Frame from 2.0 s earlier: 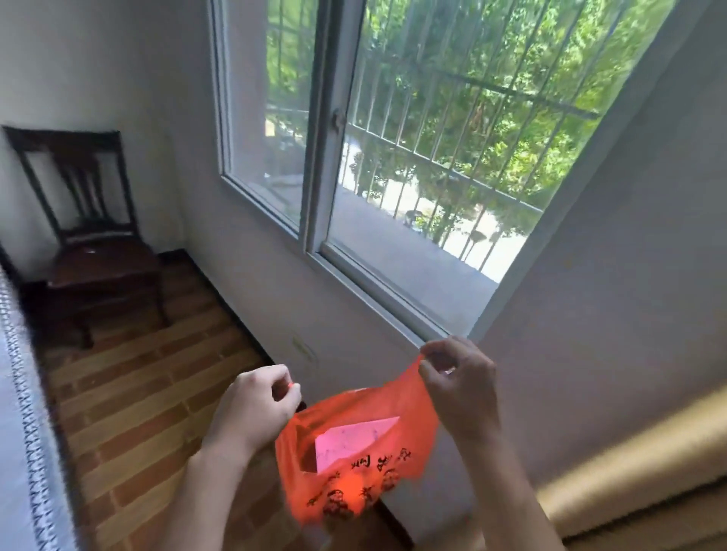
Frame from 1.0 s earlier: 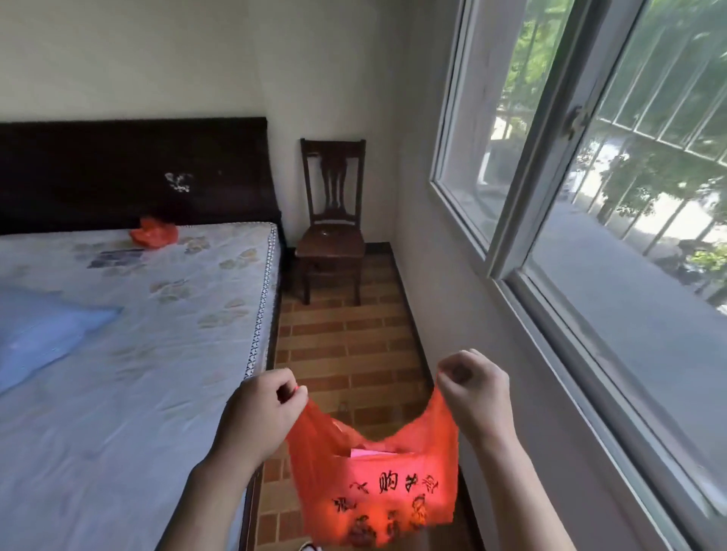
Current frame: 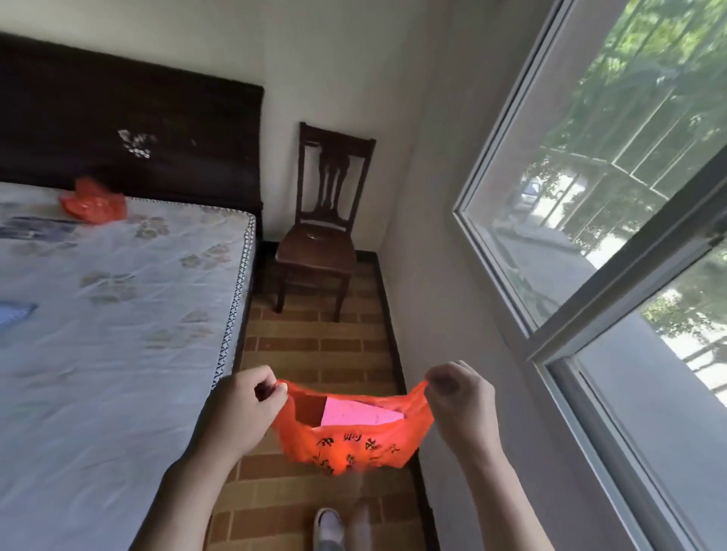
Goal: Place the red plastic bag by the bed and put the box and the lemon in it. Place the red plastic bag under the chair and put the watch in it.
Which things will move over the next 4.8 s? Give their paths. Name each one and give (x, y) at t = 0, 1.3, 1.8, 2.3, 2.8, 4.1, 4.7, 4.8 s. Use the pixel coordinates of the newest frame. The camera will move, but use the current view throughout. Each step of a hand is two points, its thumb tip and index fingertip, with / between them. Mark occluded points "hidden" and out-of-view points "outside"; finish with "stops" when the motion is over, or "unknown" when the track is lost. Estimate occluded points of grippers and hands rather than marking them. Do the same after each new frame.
red plastic bag with black print: (350, 432) (275, 428) (278, 450) (283, 467) (282, 459) (263, 464) stops
left hand: (283, 386)/(263, 400) (252, 429)/(242, 439) (269, 461)/(260, 472) (276, 449)/(265, 462) (268, 452)/(261, 470) (254, 482)/(251, 481) (266, 478)/(263, 456) (262, 484)/(262, 460)
right hand: (436, 393)/(424, 383) (302, 388)/(294, 388) (294, 418)/(286, 419) (287, 414)/(282, 416) (281, 413)/(276, 415) (259, 441)/(254, 423) (268, 463)/(265, 436) (268, 461)/(265, 435)

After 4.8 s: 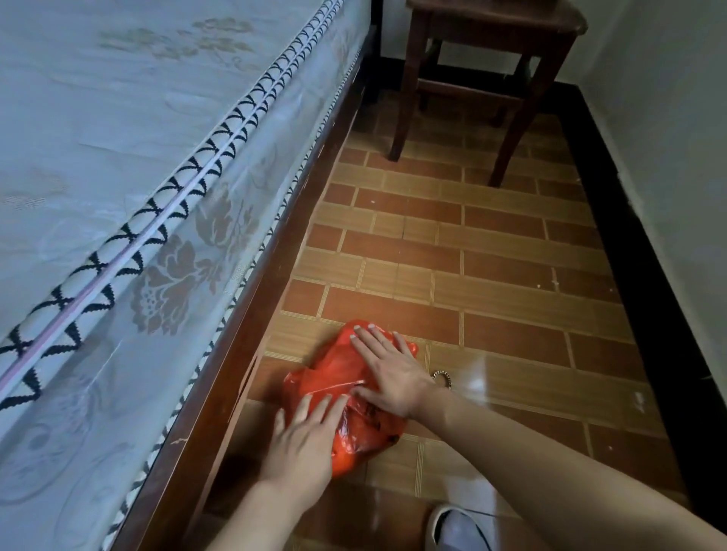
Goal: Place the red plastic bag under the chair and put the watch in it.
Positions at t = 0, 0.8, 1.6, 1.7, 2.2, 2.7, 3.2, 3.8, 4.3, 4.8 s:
red plastic bag with black print: (346, 395) (359, 422) (362, 417) (364, 415) (371, 410) (370, 411) (360, 411) (358, 410) (357, 415) (354, 403)
coiled bracelet: (440, 379) (440, 379) (440, 379) (440, 379) (439, 385) (438, 390) (364, 420) (363, 419) (363, 419) hidden
left hand: (336, 437)/(341, 382) (350, 424)/(347, 379) (363, 463)/(338, 388) (367, 456)/(345, 385) (375, 436)/(363, 384) (373, 436)/(362, 388) (354, 439)/(348, 397) (372, 467)/(359, 435) (331, 476)/(308, 429) (308, 334)/(321, 328)
right hand: (353, 387)/(353, 332) (353, 369)/(342, 311) (398, 449)/(396, 367) (395, 433)/(398, 363) (454, 406)/(424, 373) (450, 394)/(439, 386) (379, 406)/(361, 399) (396, 394)/(387, 372) (381, 351)/(386, 352) (388, 297)/(392, 302)

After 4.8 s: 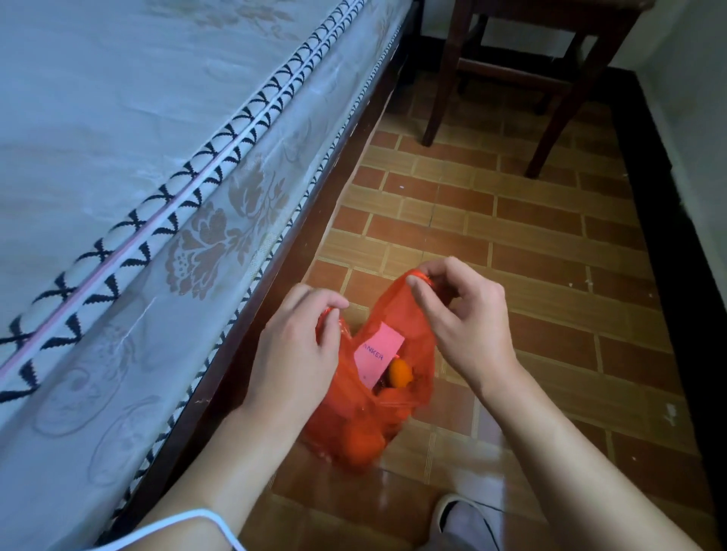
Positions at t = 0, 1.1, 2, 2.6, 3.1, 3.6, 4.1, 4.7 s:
red plastic bag with black print: (373, 381) (369, 358) hidden hidden hidden hidden hidden hidden
left hand: (331, 309)/(344, 304) (332, 306)/(319, 314) unknown

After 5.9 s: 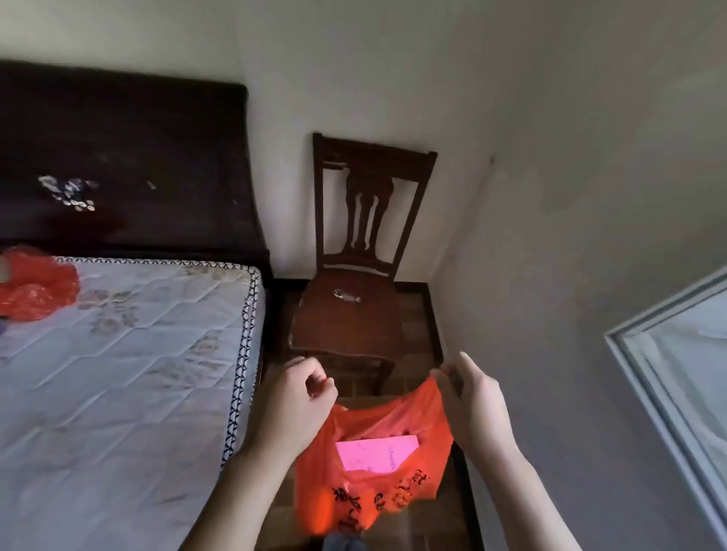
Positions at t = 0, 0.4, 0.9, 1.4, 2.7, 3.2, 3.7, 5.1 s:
red plastic bag with black print: (373, 460) (331, 358) (320, 376) (322, 391) (318, 417) stops
left hand: (326, 382)/(313, 393) (308, 390)/(300, 395) (303, 381)/(298, 385) (309, 400)/(301, 409) (319, 423)/(319, 402) (311, 420)/(304, 415) (307, 425)/(307, 407) (300, 423)/(308, 410)
right hand: (438, 373)/(447, 383) (372, 375)/(378, 376) (353, 367)/(354, 369) (345, 391)/(348, 393) (323, 423)/(321, 401) (338, 424)/(337, 412) (315, 448)/(311, 426) (318, 428)/(313, 412)

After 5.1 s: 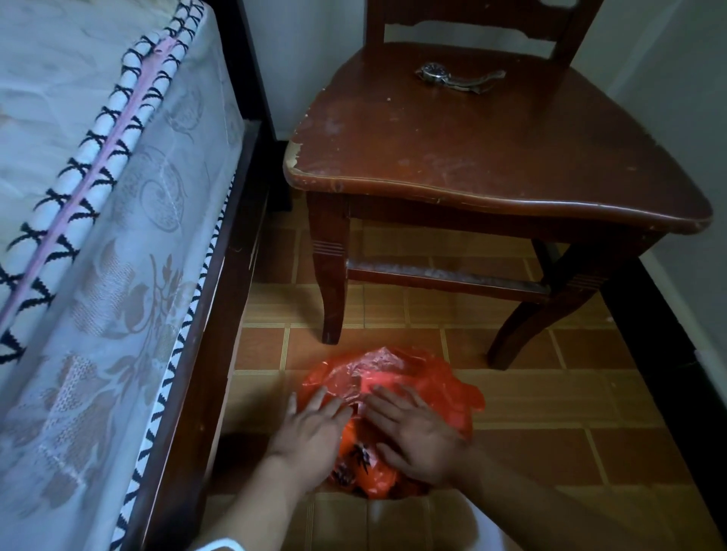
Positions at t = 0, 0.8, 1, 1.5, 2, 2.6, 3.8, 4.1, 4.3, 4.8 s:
red plastic bag with black print: (381, 415) (392, 421) (396, 423) (398, 449) stops
metal wristwatch: (456, 78) (456, 78) (456, 78) (456, 78) (456, 78) (431, 79) (399, 288) (389, 347) (382, 364) (373, 388)
left hand: (332, 427)/(351, 394) (346, 438)/(357, 396) (354, 429)/(363, 387) (362, 345)/(358, 304) (343, 248)/(327, 192) (337, 246)/(320, 188) (400, 328)/(382, 258) (399, 363)/(393, 310) (391, 377)/(387, 337) (375, 400)/(377, 356)
right hand: (378, 442)/(363, 400) (378, 423)/(373, 383) (379, 421)/(373, 379) (395, 357)/(390, 315) (414, 167)/(404, 118) (434, 94)/(438, 65) (434, 287)/(423, 269) (416, 351)/(407, 333) (409, 365)/(403, 346) (394, 385)/(385, 376)

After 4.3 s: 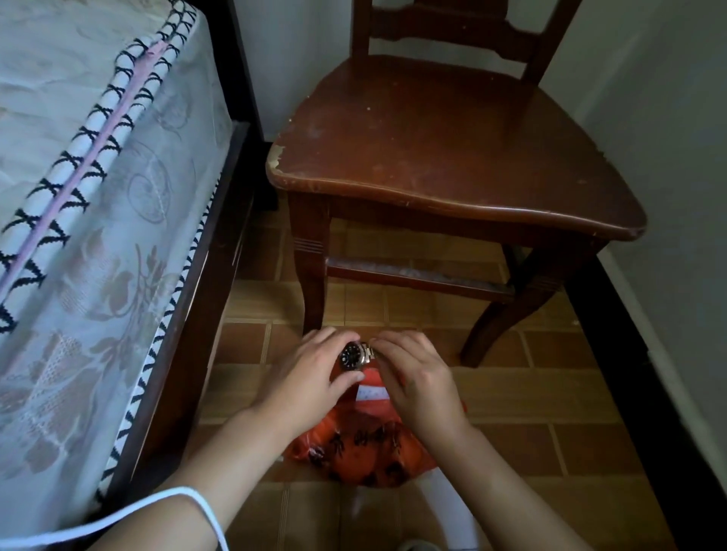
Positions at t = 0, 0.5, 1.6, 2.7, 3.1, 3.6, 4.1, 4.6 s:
red plastic bag with black print: (366, 437) (366, 437) (366, 416) (402, 381) (406, 380) (436, 272) hidden hidden
metal wristwatch: (356, 356) (347, 380) hidden hidden hidden hidden hidden hidden
left hand: (363, 368)/(361, 331) (349, 390)/(352, 349) (337, 425)/(332, 368) (358, 306)/(358, 310) (361, 326)/(346, 330) (366, 327)/(349, 342) unknown
right hand: (381, 357)/(375, 339) (367, 376)/(359, 368) (398, 387)/(389, 364) (441, 318)/(434, 318) (428, 330)/(428, 336) (445, 301)/(446, 307) outside unknown

